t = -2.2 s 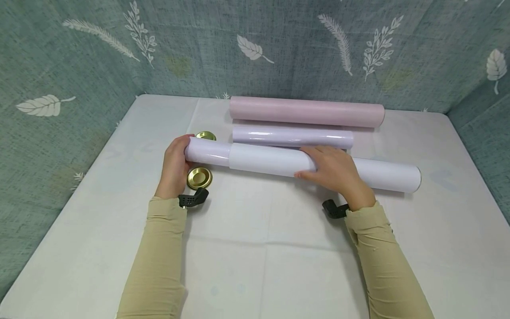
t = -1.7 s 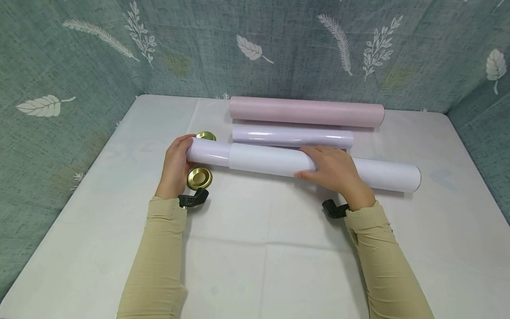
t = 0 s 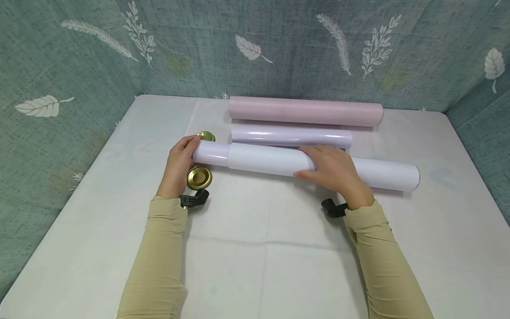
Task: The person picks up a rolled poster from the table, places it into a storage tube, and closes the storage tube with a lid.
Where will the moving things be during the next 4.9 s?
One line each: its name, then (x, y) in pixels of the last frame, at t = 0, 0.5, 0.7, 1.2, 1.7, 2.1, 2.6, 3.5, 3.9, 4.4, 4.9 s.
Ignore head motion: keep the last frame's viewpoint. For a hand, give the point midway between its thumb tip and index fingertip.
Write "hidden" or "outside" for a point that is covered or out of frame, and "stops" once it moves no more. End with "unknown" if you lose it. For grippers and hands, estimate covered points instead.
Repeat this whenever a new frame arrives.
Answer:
glossy lavender rolled poster: (211, 152) (212, 153) (212, 153) (214, 154) (217, 154) (219, 155) (220, 155) (222, 155) stops
left hand: (191, 137) (193, 138) (194, 138) (197, 140) (202, 142) (205, 145) (206, 147) (210, 151) (211, 151) (213, 152) (216, 156)

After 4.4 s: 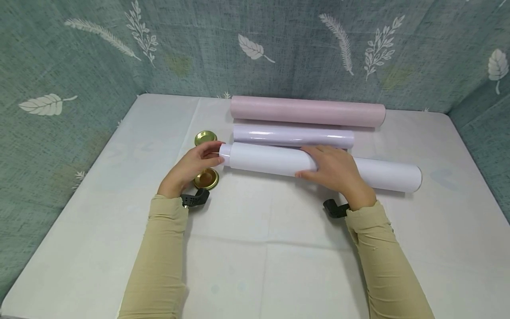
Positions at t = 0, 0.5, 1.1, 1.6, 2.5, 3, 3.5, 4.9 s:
round gold metal lid: (206, 179) (206, 179) (206, 179) (206, 179) (206, 179) (206, 179) (210, 180) (218, 166)
left hand: (215, 151) (218, 155) (219, 154) (222, 154) (219, 157) (206, 167) (203, 170) (216, 167)

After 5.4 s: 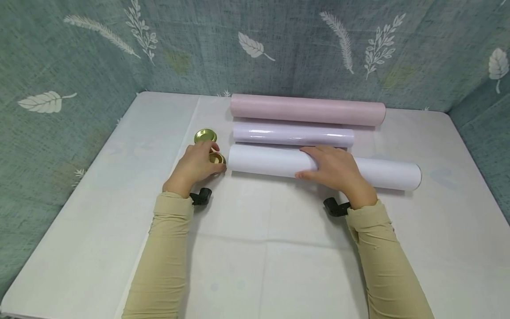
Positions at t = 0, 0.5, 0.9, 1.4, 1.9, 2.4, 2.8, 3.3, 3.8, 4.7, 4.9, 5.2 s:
round gold metal lid: (216, 160) (213, 160) (216, 162) (221, 160) (223, 156) (226, 157) stops
left hand: (212, 159) (210, 155) (212, 155) (210, 156) (214, 154) (217, 157) (219, 160) (220, 160) (223, 163) (228, 166) (226, 165) (220, 163)

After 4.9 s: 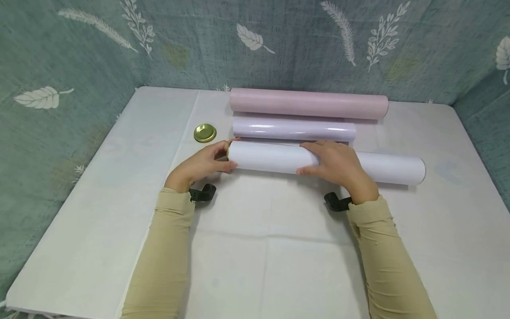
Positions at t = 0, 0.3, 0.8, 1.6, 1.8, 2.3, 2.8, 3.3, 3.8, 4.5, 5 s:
glossy lavender rolled poster: (294, 129) (294, 129) (294, 129) (294, 129) (294, 129) (295, 131) (292, 133) (288, 134) (288, 135) (283, 136) (274, 127)
pink storage tube: (308, 104) (308, 104) (308, 104) (308, 104) (308, 104) (308, 104) (308, 104) (308, 104) (307, 104) (310, 116) (322, 106)
left hand: (225, 161) (219, 158) (221, 161) (219, 134) (221, 130) (230, 137) (226, 136) (220, 132) (224, 132) (222, 129) (213, 118)
right hand: (290, 158) (289, 158) (293, 160) (294, 160) (292, 160) (294, 163) (296, 154) (277, 125) (296, 106) (292, 117) (307, 108)

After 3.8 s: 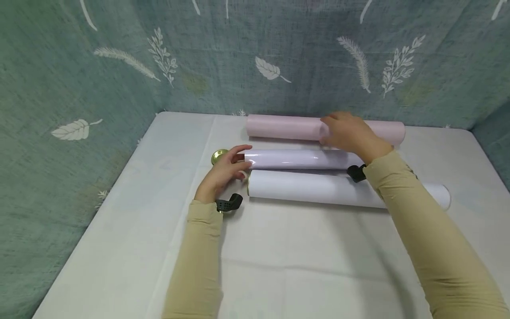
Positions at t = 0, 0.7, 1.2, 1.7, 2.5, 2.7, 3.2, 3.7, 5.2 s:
glossy lavender rolled poster: (305, 159) (301, 161) (292, 152) (275, 150) (260, 148) (258, 149) (256, 147) (252, 145) (233, 144)
pink storage tube: (324, 129) (326, 140) (339, 131) (350, 142) (358, 153) stops
left hand: (242, 156) (241, 153) (232, 143) (215, 133) (207, 134) (205, 134) (208, 132) (216, 134) (213, 137)
right hand: (312, 131) (309, 141) (323, 132) (338, 143) (346, 152) stops

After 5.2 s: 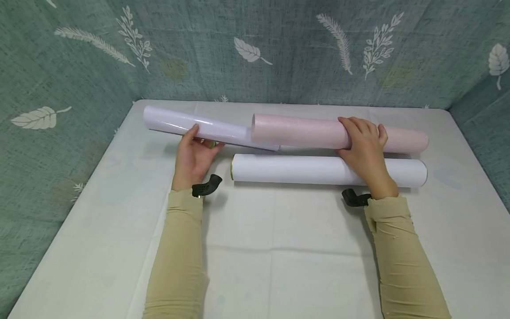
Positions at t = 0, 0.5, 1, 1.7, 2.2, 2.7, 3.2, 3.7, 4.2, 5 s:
glossy lavender rolled poster: (211, 130) (191, 127) (183, 127) (181, 128) (185, 127) (187, 124) (192, 121) (193, 123) (202, 124) (204, 124)
left hand: (191, 124) (170, 122) (162, 125) (156, 126) (161, 125) (167, 121) (172, 119) (162, 119) (158, 121) (151, 122)

